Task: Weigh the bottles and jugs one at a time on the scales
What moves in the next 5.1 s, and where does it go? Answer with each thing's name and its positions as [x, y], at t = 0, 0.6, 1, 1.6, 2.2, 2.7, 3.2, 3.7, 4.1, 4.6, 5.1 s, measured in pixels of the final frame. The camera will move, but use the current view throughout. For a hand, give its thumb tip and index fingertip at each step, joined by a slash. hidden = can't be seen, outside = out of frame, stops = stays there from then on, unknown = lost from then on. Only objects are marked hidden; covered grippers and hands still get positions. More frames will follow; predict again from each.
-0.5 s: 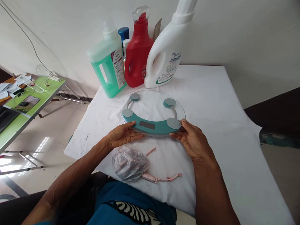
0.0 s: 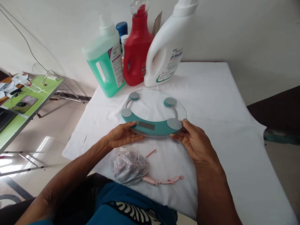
round glass scale with teal trim: [153, 113] [152, 114] [152, 114] [153, 115] [152, 116] [153, 123] stops
white detergent jug: [167, 49] [167, 49] [167, 49] [167, 49] [167, 49] [167, 49] [172, 42] [171, 34] [173, 56] [157, 69] [158, 72]
left hand: [137, 122]/[141, 125] [136, 120]/[141, 123] [136, 119]/[142, 124] [136, 120]/[143, 125] [127, 117]/[125, 130] [153, 68]/[142, 67] [177, 40]/[166, 47] [181, 3]/[168, 18] [162, 60]/[146, 70] [153, 73]/[138, 81] [153, 74]/[140, 79]
right hand: [179, 116]/[179, 126] [180, 115]/[177, 125] [179, 115]/[177, 125] [178, 115]/[176, 125] [183, 117]/[178, 127] [199, 114]/[191, 126] [207, 114]/[197, 123] [205, 116]/[196, 124] [206, 119]/[198, 125] [180, 150]/[182, 152] [173, 179]/[171, 185]

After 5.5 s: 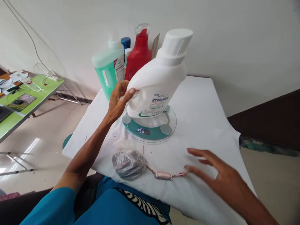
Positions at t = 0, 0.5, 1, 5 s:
white detergent jug: [156, 83] [199, 63] stops
left hand: [135, 86]/[133, 87] [121, 100]/[127, 102] [125, 102]/[129, 103] unknown
right hand: [183, 159]/[184, 150] [185, 121]/[184, 134] [176, 123]/[178, 136] unknown

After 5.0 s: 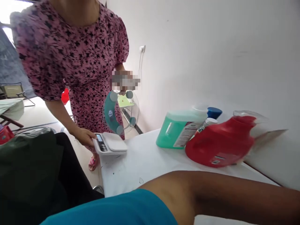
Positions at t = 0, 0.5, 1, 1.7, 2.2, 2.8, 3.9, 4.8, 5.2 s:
translucent jug of green liquid: [180, 129] [180, 129] [180, 129] [180, 129] [180, 129] [180, 129] [186, 122] [291, 208] [296, 217]

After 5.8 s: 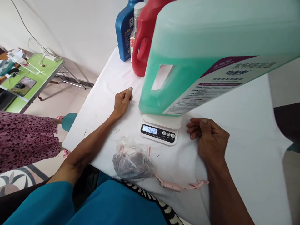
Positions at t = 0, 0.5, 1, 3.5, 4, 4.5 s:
translucent jug of green liquid: [202, 59] [202, 59] [202, 59] outside outside outside
red detergent jug: [144, 38] [144, 38] [144, 38] [144, 38] [144, 38] [157, 24]
left hand: [132, 86]/[129, 102] [136, 88]/[130, 101] [138, 89]/[130, 102] outside/[295, 3] outside [156, 8]/[143, 40]
right hand: [200, 116]/[190, 122] [193, 118]/[189, 121] [194, 118]/[189, 121] [202, 118]/[189, 122] [196, 119]/[188, 123] [197, 116]/[187, 121]

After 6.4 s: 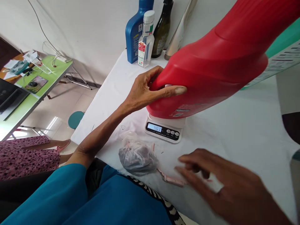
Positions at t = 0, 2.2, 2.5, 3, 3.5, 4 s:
red detergent jug: [211, 70] [210, 70] [210, 70] [210, 70] [210, 70] [201, 75]
translucent plastic bag with contents: [137, 155] [179, 196] [156, 200] [149, 184] [149, 178] [150, 162]
left hand: [186, 91]/[166, 86] [159, 198]/[165, 185] outside/[140, 214] [131, 203]/[140, 197] [154, 84]/[145, 74] [185, 78]/[167, 86]

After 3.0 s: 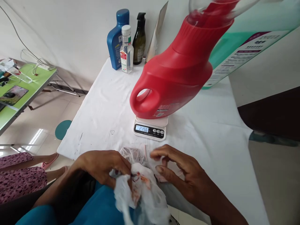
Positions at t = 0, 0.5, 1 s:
red detergent jug: [176, 75] [176, 75] [170, 80]
translucent plastic bag with contents: [139, 184] [140, 179] [140, 163]
left hand: [123, 207]/[132, 199] [133, 90]/[125, 81] [157, 83]/[145, 91]
right hand: [152, 167]/[146, 162] [144, 181]/[139, 188] [169, 139]/[176, 155]

